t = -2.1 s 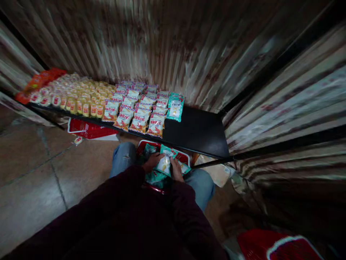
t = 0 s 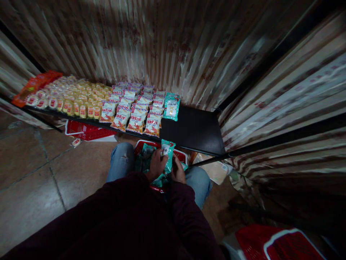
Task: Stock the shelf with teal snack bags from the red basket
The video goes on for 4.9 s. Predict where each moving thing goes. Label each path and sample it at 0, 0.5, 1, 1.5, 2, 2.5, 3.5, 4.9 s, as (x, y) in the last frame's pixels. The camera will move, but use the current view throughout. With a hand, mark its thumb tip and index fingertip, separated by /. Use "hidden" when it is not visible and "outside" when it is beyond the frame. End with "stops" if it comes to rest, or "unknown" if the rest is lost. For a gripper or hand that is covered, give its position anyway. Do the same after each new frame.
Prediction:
teal snack bag: (168, 156) (164, 155) (159, 157) (160, 157) (161, 155) (163, 154) (170, 156) (172, 152)

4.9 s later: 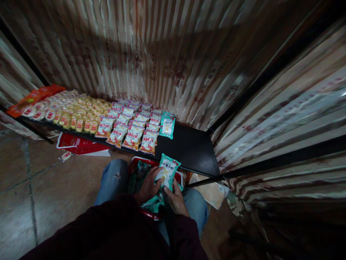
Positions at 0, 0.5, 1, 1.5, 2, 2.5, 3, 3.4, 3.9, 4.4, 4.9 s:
teal snack bag: (167, 173) (168, 166) (170, 157) (171, 148) (170, 144) (170, 139) (168, 135) stops
left hand: (161, 180)/(163, 169) (161, 174)/(163, 163) (163, 164)/(165, 154) (164, 155)/(166, 146) (166, 152)/(166, 142) (166, 149)/(166, 139) (168, 142)/(167, 135) stops
right hand: (165, 186)/(169, 174) (166, 181)/(169, 169) (168, 168)/(171, 159) (170, 155)/(171, 150) (171, 149)/(171, 146) (170, 143)/(171, 140) (170, 140)/(170, 138) (169, 140)/(170, 136) (171, 136)/(175, 134) stops

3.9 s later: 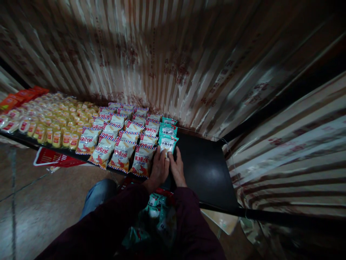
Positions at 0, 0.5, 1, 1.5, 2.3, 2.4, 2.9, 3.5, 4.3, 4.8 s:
left hand: (166, 160)/(165, 150) (166, 160)/(164, 150) (166, 159)/(164, 149) (166, 161)/(166, 150) (165, 159)/(166, 151) (166, 159)/(166, 151) (167, 161)/(165, 151) (164, 188)/(167, 177) (131, 201)/(131, 184) (133, 201)/(134, 192)
right hand: (170, 153)/(176, 147) (169, 153)/(172, 148) (169, 152)/(173, 146) (168, 152)/(170, 146) (168, 153)/(172, 148) (168, 153)/(172, 148) (169, 156)/(174, 149) (169, 177)/(172, 168) (137, 205)/(140, 192) (135, 212)/(141, 196)

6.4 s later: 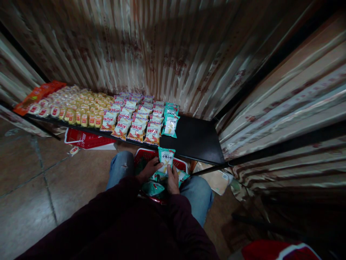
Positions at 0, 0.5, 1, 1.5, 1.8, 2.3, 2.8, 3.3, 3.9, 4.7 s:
teal snack bag: (165, 160) (165, 159) (163, 159) (163, 160) (163, 161) (165, 162) (161, 165) (159, 165) (157, 167) (161, 169)
left hand: (165, 164)/(166, 161) (166, 163)/(165, 161) (161, 161)/(161, 158) (161, 160)/(160, 162) (158, 161)/(157, 158) (158, 163)/(158, 158) (158, 162)/(159, 162) (160, 162)/(159, 160) (156, 162)/(162, 165) (158, 166)/(160, 162)

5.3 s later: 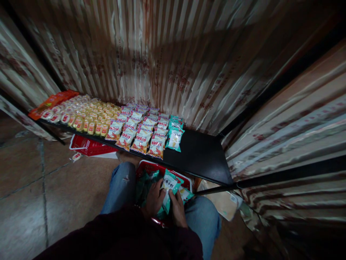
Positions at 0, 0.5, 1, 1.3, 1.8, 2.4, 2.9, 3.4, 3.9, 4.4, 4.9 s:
teal snack bag: (170, 188) (171, 186) (171, 180) (172, 178) (174, 168) (177, 155) (176, 149) (176, 148) (175, 146) stops
left hand: (166, 191)/(164, 181) (168, 190)/(166, 186) (166, 182)/(166, 181) (167, 179)/(167, 178) (167, 169)/(168, 170) (168, 158)/(168, 155) (171, 159)/(169, 151) (173, 159)/(170, 149) (173, 159)/(170, 148) (175, 159)/(176, 147) (174, 158)/(176, 145)
right hand: (170, 189)/(170, 185) (174, 188)/(173, 184) (174, 185)/(174, 178) (173, 183)/(174, 176) (178, 172)/(177, 169) (181, 159)/(179, 156) (180, 154)/(179, 151) (179, 153)/(178, 150) (178, 151)/(180, 148) (182, 149)/(183, 146) (182, 144)/(180, 141)

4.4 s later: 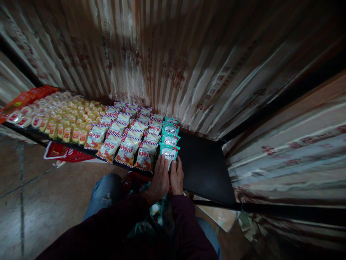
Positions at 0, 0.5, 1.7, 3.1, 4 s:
left hand: (166, 174)/(167, 161) (166, 172)/(168, 157) (165, 183)/(169, 170) (160, 182)/(166, 169) (167, 167)/(171, 156)
right hand: (175, 161)/(177, 156) (175, 156)/(174, 150) (174, 173)/(176, 166) (169, 167)/(174, 159) (173, 156)/(173, 150)

